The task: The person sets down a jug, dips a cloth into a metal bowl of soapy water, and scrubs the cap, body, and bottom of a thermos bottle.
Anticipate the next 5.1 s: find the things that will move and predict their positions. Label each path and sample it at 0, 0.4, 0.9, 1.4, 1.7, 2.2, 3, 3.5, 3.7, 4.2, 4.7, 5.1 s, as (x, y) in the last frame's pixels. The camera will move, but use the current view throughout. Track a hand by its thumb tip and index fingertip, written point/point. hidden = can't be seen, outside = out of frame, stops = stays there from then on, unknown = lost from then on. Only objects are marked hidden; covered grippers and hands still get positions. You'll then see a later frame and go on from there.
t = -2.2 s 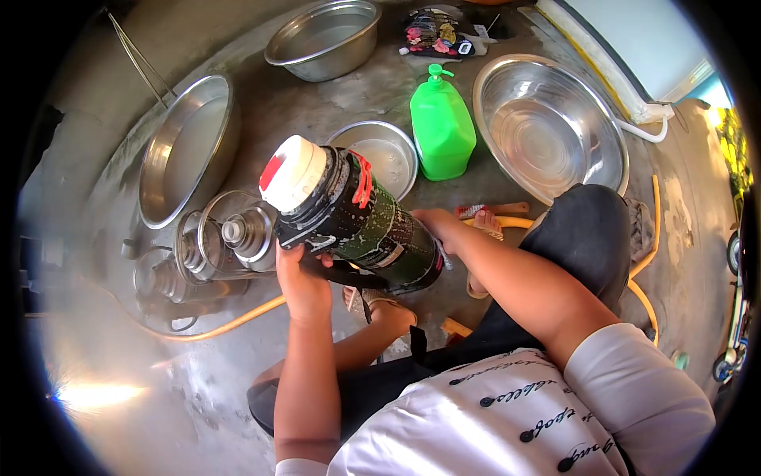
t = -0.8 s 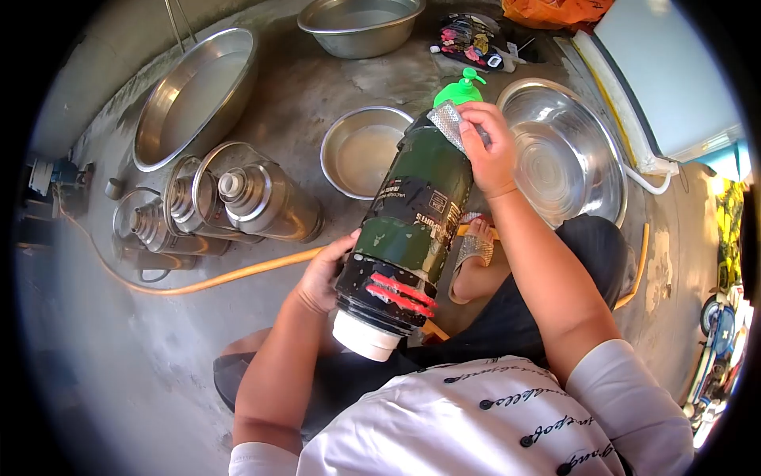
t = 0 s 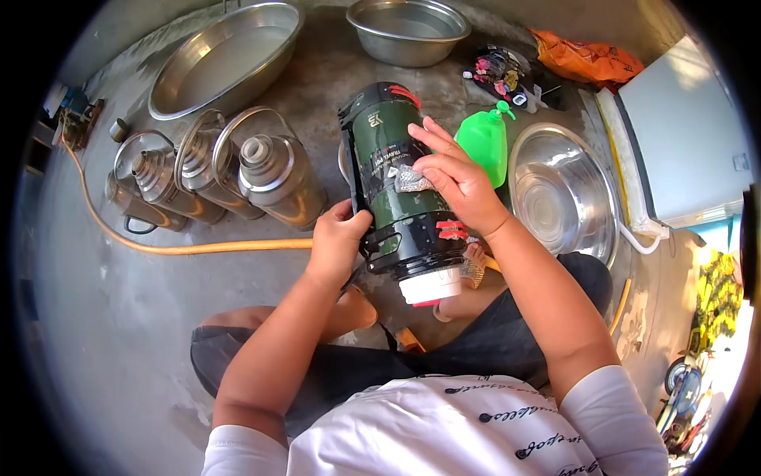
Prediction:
dark green thermos bottle: (398, 190) (403, 200) (402, 220) (414, 230) (412, 215) (412, 201) (379, 206) (325, 180) (351, 191) (363, 194) (350, 197) (402, 187)
silver mesh scrubbing cloth: (411, 180) (458, 201) (455, 206) (453, 210) (492, 200) (468, 245) (463, 178) (453, 239) (431, 248) (443, 244) (437, 244) (468, 247)
black label with white lettering: (398, 169) (398, 169) (404, 211) (427, 179) (471, 154) (465, 194) (457, 239) stops
black rectangular sticker with picture: hidden hidden hidden hidden hidden hidden hidden (376, 169) (391, 176) (425, 193) (417, 202) hidden
left hand: (366, 212)/(375, 204) (371, 218)/(360, 210) (372, 228)/(359, 218) (381, 234)/(373, 227) (370, 225)/(366, 218) (365, 222)/(362, 209) (367, 217)/(387, 213) (324, 179)/(382, 183) (349, 192)/(389, 200) (365, 203)/(398, 210) (355, 208)/(388, 213) (352, 205)/(357, 197)
right hand: (426, 170)/(420, 172) (445, 203)/(436, 178) (442, 219)/(431, 201) (446, 178)/(446, 174) (486, 160)/(483, 160) (447, 190)/(445, 196) (453, 181)/(453, 172) (432, 203)/(431, 198) (414, 194)/(415, 203) (426, 202)/(425, 203) (429, 201)/(427, 203) (449, 175)/(432, 175)

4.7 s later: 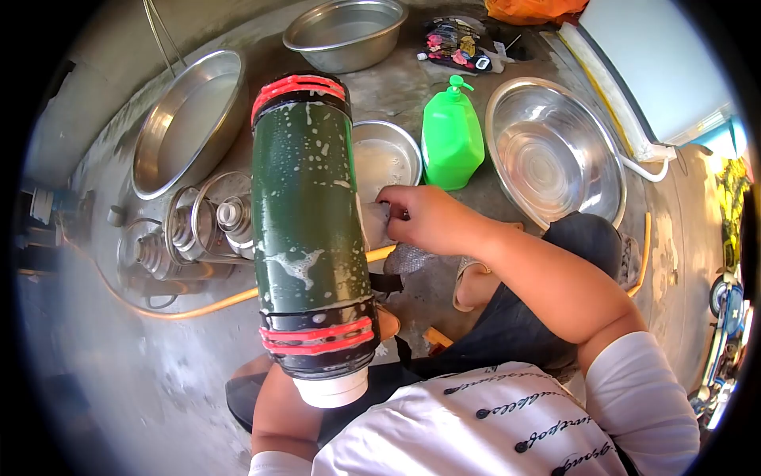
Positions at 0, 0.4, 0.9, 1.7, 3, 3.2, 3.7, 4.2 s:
dark green thermos bottle: (312, 238) (361, 209) (351, 226) (377, 259) (375, 259) (384, 259) (370, 245) (394, 215)
silver mesh scrubbing cloth: (408, 257) (440, 251) (410, 210) (450, 204) (371, 229) (368, 232) (383, 212) (349, 255)
black rectangular sticker with picture: (375, 223) hidden hidden (408, 141) hidden hidden hidden hidden
left hand: (319, 246)/(353, 240) (320, 242)/(323, 233) (343, 259)/(334, 240) (353, 266)/(356, 250) (366, 261)/(355, 246) (370, 260)/(360, 244) (359, 261)/(347, 248) (362, 264)/(351, 252)
right hand: (385, 218)/(388, 218) (393, 188)/(387, 187) (385, 193)/(388, 180) (422, 132)/(419, 132) (373, 217)/(378, 215) (368, 219)/(382, 223) (376, 197)/(392, 204) (357, 229)/(369, 230)

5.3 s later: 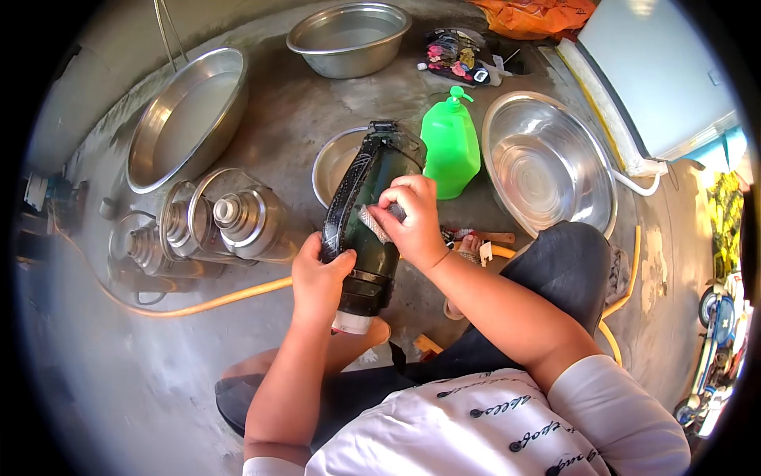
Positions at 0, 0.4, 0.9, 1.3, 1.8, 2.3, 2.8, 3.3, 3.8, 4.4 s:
dark green thermos bottle: (369, 226) (359, 234) (386, 224) (391, 223) (373, 244) (353, 224) (359, 182) (381, 117) (380, 141) (382, 170)
silver mesh scrubbing cloth: (376, 221) (362, 210) (336, 239) (338, 240) (378, 203) (332, 168) (345, 145) hidden hidden (408, 75)
left hand: (351, 248)/(344, 241) (345, 253)/(338, 244) (359, 265)/(350, 259) (359, 266)/(353, 259) (356, 262)/(349, 257) (319, 219)/(307, 212) (355, 195)/(345, 177) (353, 150)/(336, 143) (326, 124)/(326, 144) (372, 173)/(360, 173)
right hand: (377, 208)/(389, 195) (363, 235)/(358, 228) (364, 247)/(358, 238) (368, 258)/(361, 250) (382, 228)/(373, 213) (355, 188)/(337, 172) (363, 151)/(347, 138) (421, 97)/(386, 108) (433, 102)/(383, 122) (430, 84)/(413, 67)

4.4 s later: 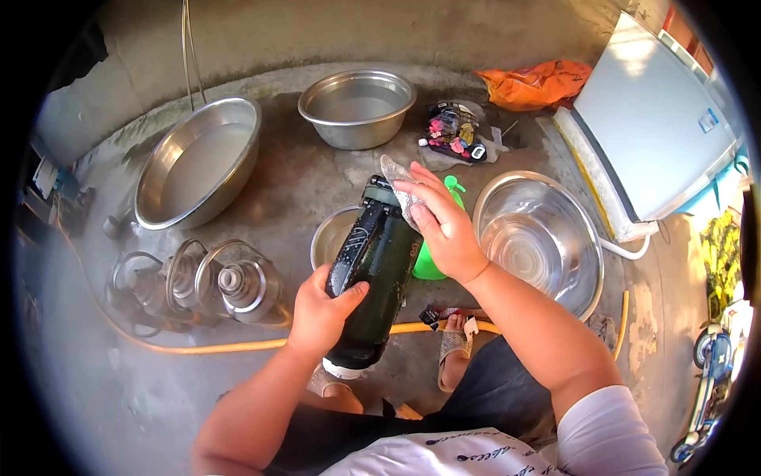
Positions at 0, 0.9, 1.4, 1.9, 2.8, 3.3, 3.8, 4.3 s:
dark green thermos bottle: (373, 274) (378, 293) (370, 294) (369, 304) (364, 326) (371, 328) (362, 318) (362, 330)
silver mesh scrubbing cloth: (402, 190) (412, 217) (418, 226) (414, 251) (429, 281) (442, 293) (417, 255) (413, 305)
left hand: (364, 278)/(354, 274) (369, 322)/(363, 300) (365, 324)/(357, 306) (375, 342)/(361, 325) (375, 351)/(363, 335) (370, 353)/(365, 334) (361, 338)/(355, 322) (359, 341)/(356, 329)
right hand: (420, 201)/(407, 181) (415, 226)/(423, 198) (411, 236)/(422, 204) (401, 253)/(408, 229) (403, 267)/(404, 254) (411, 265)/(420, 254) (414, 231)/(404, 219) (410, 308)/(391, 287)

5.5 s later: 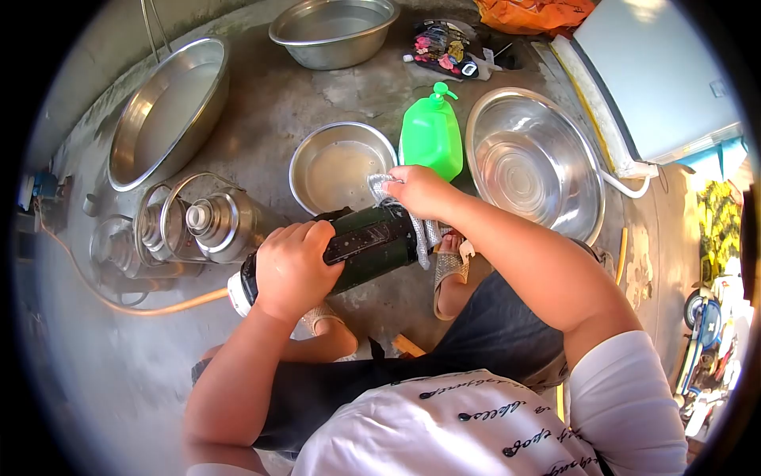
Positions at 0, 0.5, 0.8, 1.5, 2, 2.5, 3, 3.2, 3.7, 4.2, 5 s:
dark green thermos bottle: (342, 252) (338, 233) (342, 207) (351, 190) (344, 161) (345, 192) (356, 217) (345, 234) (359, 240) (364, 227) (346, 224)
silver mesh scrubbing cloth: (404, 208) (342, 181) (397, 136) (435, 148) (442, 132) (385, 165) (388, 190) (360, 236) (351, 205) (390, 185) (342, 205)
left hand: (332, 251)/(325, 234) (322, 234)/(312, 221) (313, 226)/(305, 217) (324, 239)/(314, 224) (334, 231)/(320, 211) (327, 241)/(326, 207) (332, 245)/(335, 215) (333, 249)/(331, 213) (337, 257)/(334, 212) (330, 252)/(325, 207) (322, 243)/(315, 198)
right hand: (381, 179)/(386, 176) (349, 184)/(343, 166) (393, 141)/(386, 107) (428, 146)/(400, 104) (404, 121)/(383, 117) (409, 103)/(362, 107) (371, 163)/(359, 129) (343, 221)/(319, 175) (339, 190)/(323, 171) (372, 158)/(363, 153) (351, 194)/(339, 184)

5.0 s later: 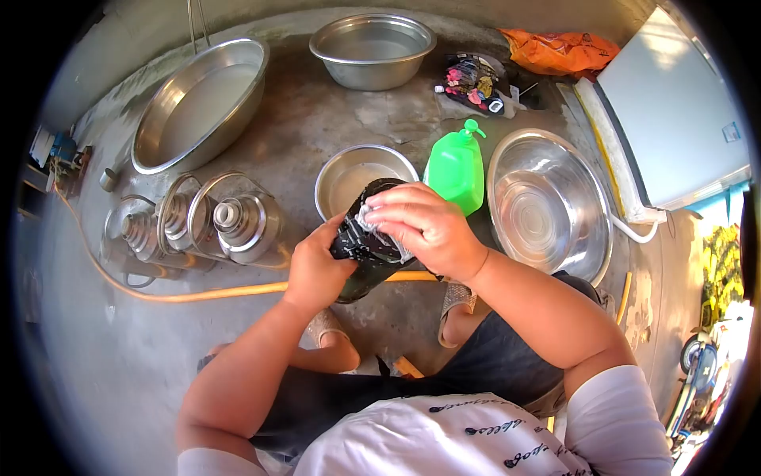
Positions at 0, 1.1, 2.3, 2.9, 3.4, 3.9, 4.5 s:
dark green thermos bottle: (373, 244) (376, 239) (362, 225) (371, 230) (384, 240) (394, 253) (366, 238)
silver mesh scrubbing cloth: (378, 226) (420, 197) (420, 205) (450, 214) (422, 186) (421, 198) (359, 241)
left hand: (349, 258)/(347, 215) (344, 257)/(340, 213) (333, 245)/(337, 219) (333, 255)/(341, 226) (344, 264)/(354, 235) (348, 269)/(362, 238) (347, 247)/(347, 234)
right hand: (388, 217)/(378, 206) (412, 187)/(406, 179) (426, 214)/(421, 207) (433, 215)/(430, 204) (418, 191)/(412, 184) (419, 200)/(411, 197) (379, 262)/(365, 251)

